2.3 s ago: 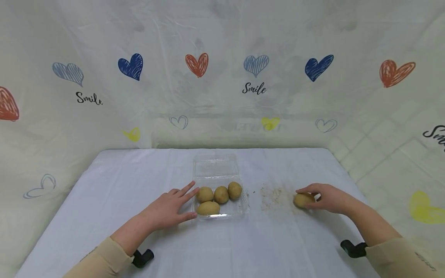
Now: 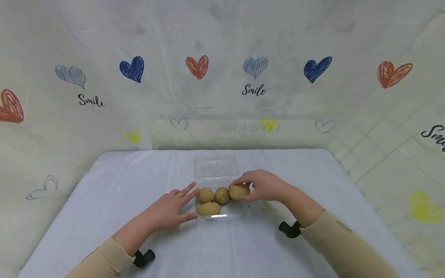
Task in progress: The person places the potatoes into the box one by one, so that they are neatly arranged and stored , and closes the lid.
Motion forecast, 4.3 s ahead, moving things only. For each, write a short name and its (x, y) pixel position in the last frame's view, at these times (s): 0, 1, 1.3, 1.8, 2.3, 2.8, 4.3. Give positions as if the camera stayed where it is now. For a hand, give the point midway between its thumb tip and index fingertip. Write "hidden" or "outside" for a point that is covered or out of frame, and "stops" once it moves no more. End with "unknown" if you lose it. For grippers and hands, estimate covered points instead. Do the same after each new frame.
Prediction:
oval yellow-brown potato: (239, 192) (231, 206) stops
right hand: (243, 194) (235, 208) (237, 208) (240, 202) (247, 189) (250, 182) (246, 178)

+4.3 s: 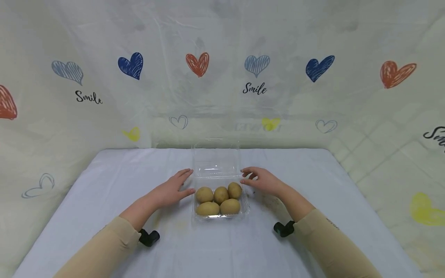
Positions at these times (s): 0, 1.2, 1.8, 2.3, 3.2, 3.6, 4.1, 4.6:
clear plastic box lid: (216, 158) (220, 177) (220, 188) (220, 195) stops
left hand: (199, 181) (198, 186) (200, 195) (201, 200) stops
right hand: (246, 178) (257, 182) (254, 191) (253, 197) stops

